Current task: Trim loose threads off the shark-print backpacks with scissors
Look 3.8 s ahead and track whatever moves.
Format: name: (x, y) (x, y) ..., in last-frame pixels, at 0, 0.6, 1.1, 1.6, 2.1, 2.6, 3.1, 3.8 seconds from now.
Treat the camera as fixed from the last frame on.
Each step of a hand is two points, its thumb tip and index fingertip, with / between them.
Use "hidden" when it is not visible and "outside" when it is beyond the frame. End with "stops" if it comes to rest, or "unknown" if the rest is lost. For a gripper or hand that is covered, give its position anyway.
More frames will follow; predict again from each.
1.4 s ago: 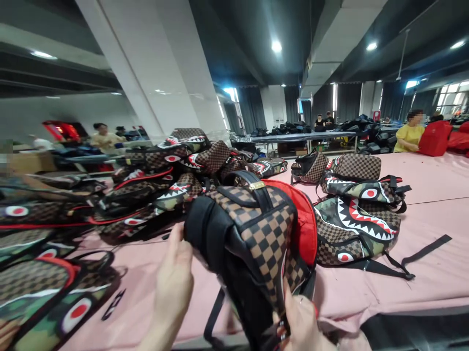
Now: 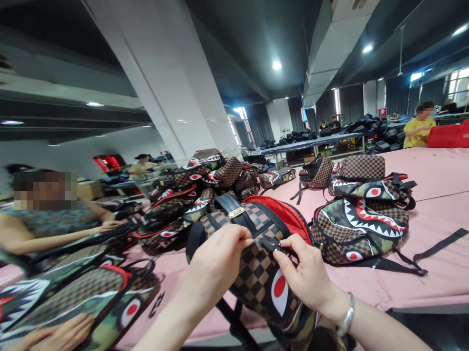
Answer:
checkered camo shark-print backpack: (256, 268) (258, 266) (258, 265) (266, 265) (270, 263) (264, 269) stops
small thread scissors with red wrap: (282, 251) (269, 253) (273, 250) (301, 229) (305, 235) (283, 229) (286, 226) (290, 223)
left hand: (245, 239)/(248, 248) (240, 237)/(243, 242) (240, 236)/(243, 238) (255, 243)/(256, 248) (276, 227)/(280, 230) (247, 208)/(246, 211) (240, 209)/(244, 226) (268, 225)/(268, 233)
right hand: (280, 254)/(278, 251) (264, 258)/(265, 252) (268, 256)/(271, 250) (293, 233)/(293, 229) (294, 236)/(306, 248) (282, 235)/(282, 229) (287, 212)/(285, 220) (280, 231)/(283, 238)

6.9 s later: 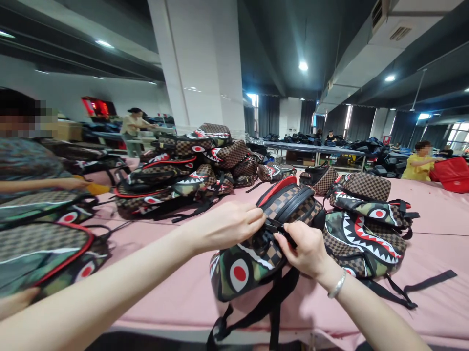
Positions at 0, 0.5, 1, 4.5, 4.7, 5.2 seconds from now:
checkered camo shark-print backpack: (267, 239) (264, 239) (268, 242) (188, 225) stops
checkered camo shark-print backpack: (363, 244) (363, 244) (363, 244) (351, 264) (342, 288) (288, 314)
small thread scissors with red wrap: (280, 231) (275, 230) (283, 234) (350, 321) (352, 316) (355, 306)
left hand: (259, 223)/(261, 226) (255, 225)/(257, 228) (248, 233)/(249, 233) (270, 281)/(270, 277) (297, 288)/(298, 271) outside/(212, 348)
right hand: (278, 237)/(281, 238) (278, 235)/(287, 237) (284, 237)/(292, 241) (341, 315)/(346, 328) outside outside

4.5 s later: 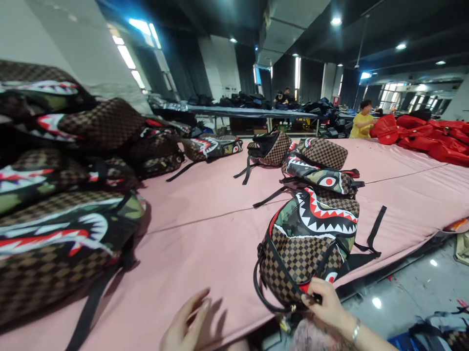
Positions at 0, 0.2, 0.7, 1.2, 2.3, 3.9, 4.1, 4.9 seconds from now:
checkered camo shark-print backpack: (309, 244) (304, 278) (240, 336) (267, 273) (260, 280) (240, 268) stops
small thread scissors with red wrap: (314, 296) (315, 292) (317, 281) (319, 270) outside outside outside (282, 350)
left hand: (208, 302)/(210, 293) (248, 295)/(248, 272) outside outside outside outside unknown
right hand: (304, 296)/(310, 305) outside outside (312, 274)/(314, 273) outside (327, 336)/(321, 334) (302, 342)/(295, 346) (284, 346)/outside

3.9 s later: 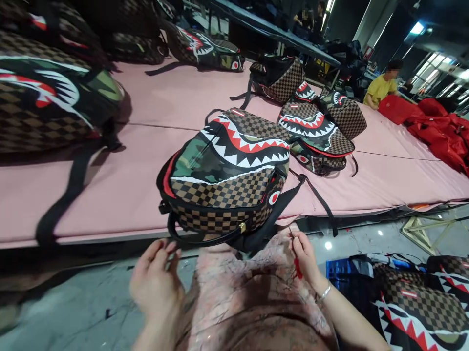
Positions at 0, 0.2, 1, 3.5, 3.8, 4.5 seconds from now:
checkered camo shark-print backpack: (231, 171) (231, 171) (231, 171) (185, 215) (214, 212) (212, 212)
small thread scissors with red wrap: (296, 255) (276, 248) (256, 238) (295, 176) (295, 230) (277, 267)
right hand: (295, 238)/(289, 238) (274, 237)/(267, 240) (259, 236)/(261, 244) (289, 176)/(283, 176) (293, 230)/(286, 234) (282, 273)/(276, 267)

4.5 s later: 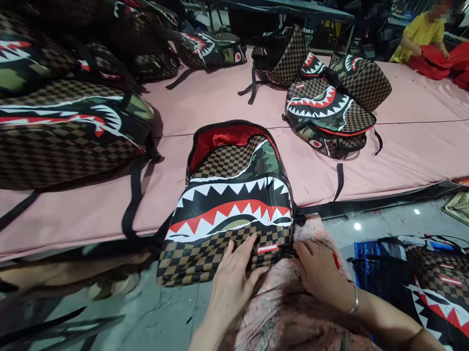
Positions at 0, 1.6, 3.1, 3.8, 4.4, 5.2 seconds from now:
checkered camo shark-print backpack: (229, 207) (248, 209) (243, 216) stops
small thread scissors with red wrap: (295, 253) hidden hidden (293, 257) (326, 230) (325, 219)
left hand: (264, 264)/(257, 235) (314, 221)/(312, 227) (288, 238)/(282, 248) (275, 237)/(278, 242) (295, 229)/(295, 230) (300, 227)/(297, 234)

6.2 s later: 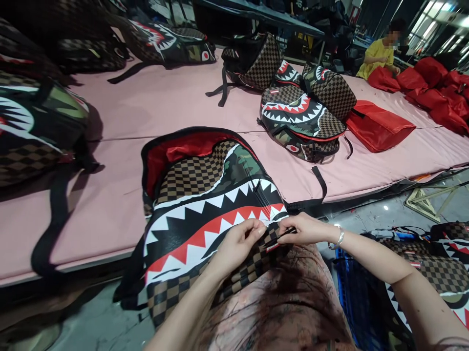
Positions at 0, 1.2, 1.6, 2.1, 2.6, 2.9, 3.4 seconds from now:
checkered camo shark-print backpack: (211, 226) (205, 225) (203, 226) (202, 228) (202, 228) (201, 228) (195, 229)
small thread scissors with red wrap: (286, 231) (291, 229) (293, 229) (291, 230) (288, 232) (282, 235) (278, 197)
left hand: (267, 228)/(261, 239) (268, 240)/(268, 248) (267, 239)/(267, 248) (265, 239)/(267, 246) (265, 239)/(266, 247) (264, 240)/(265, 248) (244, 236)/(251, 227)
right hand: (280, 242)/(283, 240) (286, 238)/(292, 238) (288, 236)/(294, 236) (285, 238)/(292, 238) (281, 239)/(289, 240) (277, 243)/(284, 243) (277, 200)/(276, 198)

